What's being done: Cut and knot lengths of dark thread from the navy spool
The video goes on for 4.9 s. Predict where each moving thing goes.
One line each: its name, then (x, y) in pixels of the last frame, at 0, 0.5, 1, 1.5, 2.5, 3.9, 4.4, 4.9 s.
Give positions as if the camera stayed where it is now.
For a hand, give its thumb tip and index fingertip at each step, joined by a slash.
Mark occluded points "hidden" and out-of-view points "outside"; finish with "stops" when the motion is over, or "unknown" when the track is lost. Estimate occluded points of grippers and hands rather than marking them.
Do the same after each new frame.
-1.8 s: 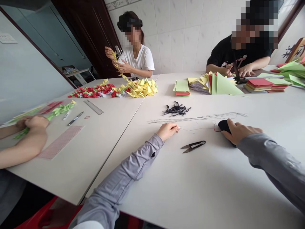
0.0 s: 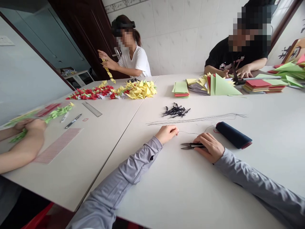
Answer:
black thread snips: (193, 146) (195, 141) (196, 140) (195, 135) (197, 134) (195, 152) stops
length of dark thread: (186, 132) (185, 132) (185, 133) (185, 133) (186, 133) (182, 131) (169, 136) (173, 140)
left hand: (179, 130)/(177, 136) (179, 131)/(177, 136) (180, 131)/(177, 136) (180, 133)/(178, 138) (180, 132)/(177, 137) (181, 129)/(178, 134) (173, 121)/(172, 125) (176, 120)/(179, 123)
right hand: (195, 147)/(195, 144) (200, 142)/(196, 142) (196, 143)/(193, 136) (195, 137)/(195, 131) (200, 138)/(197, 131) (195, 143)/(190, 142) (191, 130)/(190, 132) (175, 129)/(174, 129)

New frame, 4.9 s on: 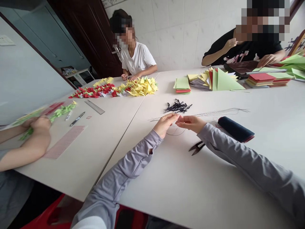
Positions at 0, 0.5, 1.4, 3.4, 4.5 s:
length of dark thread: (175, 134) (176, 134) (178, 133) (190, 115) hidden
length of dark thread: hidden hidden hidden (182, 129) (189, 130)
left hand: (179, 114)/(182, 117) (176, 115)/(180, 119) (182, 119)/(185, 121) (147, 115)/(149, 116) (178, 123)/(180, 126)
right hand: (177, 124)/(177, 124) (184, 124)/(183, 127) (180, 124)/(182, 125) (231, 108)/(234, 109) (202, 127)/(198, 129)

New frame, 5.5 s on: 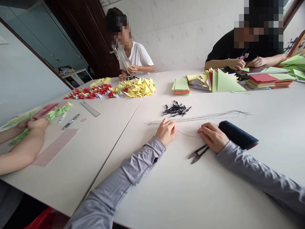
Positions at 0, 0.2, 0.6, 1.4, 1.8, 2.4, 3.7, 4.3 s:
length of dark thread: (187, 135) (187, 135) (187, 135) (187, 135) (187, 135) (187, 135) (192, 138) (196, 137)
left hand: (174, 126)/(177, 129) (173, 126)/(174, 131) (173, 127)/(175, 130) (174, 126)/(177, 129) (174, 126)/(176, 130) (174, 126)/(176, 129) (186, 129)/(181, 134) (190, 129)/(187, 133)
right hand: (201, 133)/(198, 133) (201, 133)/(198, 133) (201, 133)/(198, 133) (200, 133)/(198, 133) (200, 133)/(197, 133) (201, 133)/(198, 133) (207, 130)/(206, 132) (198, 124)/(198, 125)

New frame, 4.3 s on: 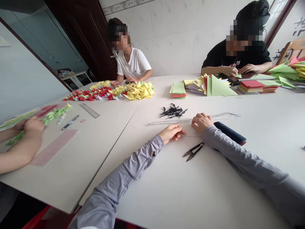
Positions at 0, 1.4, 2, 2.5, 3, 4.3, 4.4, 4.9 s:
navy thread spool: (231, 133) (231, 133) (231, 133) (231, 133) (231, 133) (273, 128) (262, 132) (226, 128)
length of dark thread: (191, 136) (193, 130) (192, 130) (194, 130) (195, 128) (165, 143) (166, 144) (179, 147)
left hand: (185, 128)/(182, 131) (193, 124)/(190, 129) (191, 124)/(190, 129) (192, 124)/(193, 130) (195, 126)/(193, 131) (138, 122)/(138, 124) (146, 122)/(145, 124) (191, 127)/(189, 132)
right hand: (193, 124)/(193, 125) (189, 119)/(190, 121) (188, 122)/(191, 123) (189, 121)/(190, 123) (194, 120)/(193, 122) (267, 131)/(272, 125) (257, 137)/(261, 130) (224, 131)/(226, 120)

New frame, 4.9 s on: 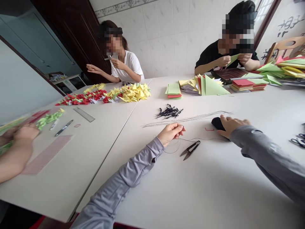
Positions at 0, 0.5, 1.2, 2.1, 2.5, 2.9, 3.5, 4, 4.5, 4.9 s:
navy thread spool: (220, 125) (230, 128) stops
length of dark thread: (175, 146) (175, 146) (175, 146) (174, 147) (172, 147) (166, 127) (161, 133) (159, 137) (157, 131) (158, 133)
left hand: (186, 126)/(185, 131) (185, 130)/(184, 134) (185, 130)/(186, 135) (178, 123)/(180, 125) (174, 119)/(174, 123) (133, 124)/(133, 125) (119, 129)/(117, 130) (110, 132)/(109, 133) (187, 119)/(185, 124) (191, 126)/(191, 132)
right hand: (218, 128)/(220, 118) (184, 121)/(183, 122) (181, 125)/(186, 127) (181, 124)/(180, 124) (179, 125)/(179, 130) (190, 126)/(192, 129) (203, 131)/(202, 134) (202, 130)/(201, 134) (195, 128)/(193, 132) (195, 127)/(193, 131)

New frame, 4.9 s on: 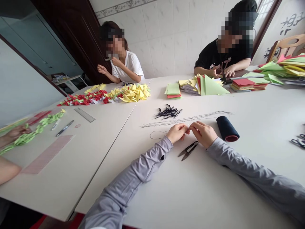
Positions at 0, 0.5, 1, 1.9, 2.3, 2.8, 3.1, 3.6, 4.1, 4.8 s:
black thread snips: (189, 150) (189, 150) (189, 150) (193, 133) (192, 138) (192, 136) (192, 136) (191, 136) (194, 136) (181, 153)
left hand: (189, 127)/(188, 132) (189, 127)/(185, 133) (181, 129)/(177, 134) (179, 128)/(176, 133) (180, 128)/(178, 133) (181, 131)/(179, 136) (181, 131)/(179, 136) (181, 131)/(179, 136) (181, 129)/(179, 134) (179, 127)/(179, 132)
right hand: (192, 128)/(191, 132) (189, 127)/(188, 132) (193, 127)/(191, 130) (188, 134)/(187, 137) (189, 132)/(187, 139) (189, 129)/(188, 136) (186, 128)/(188, 136) (185, 128)/(188, 136) (190, 125)/(187, 135) (180, 154)/(174, 146)

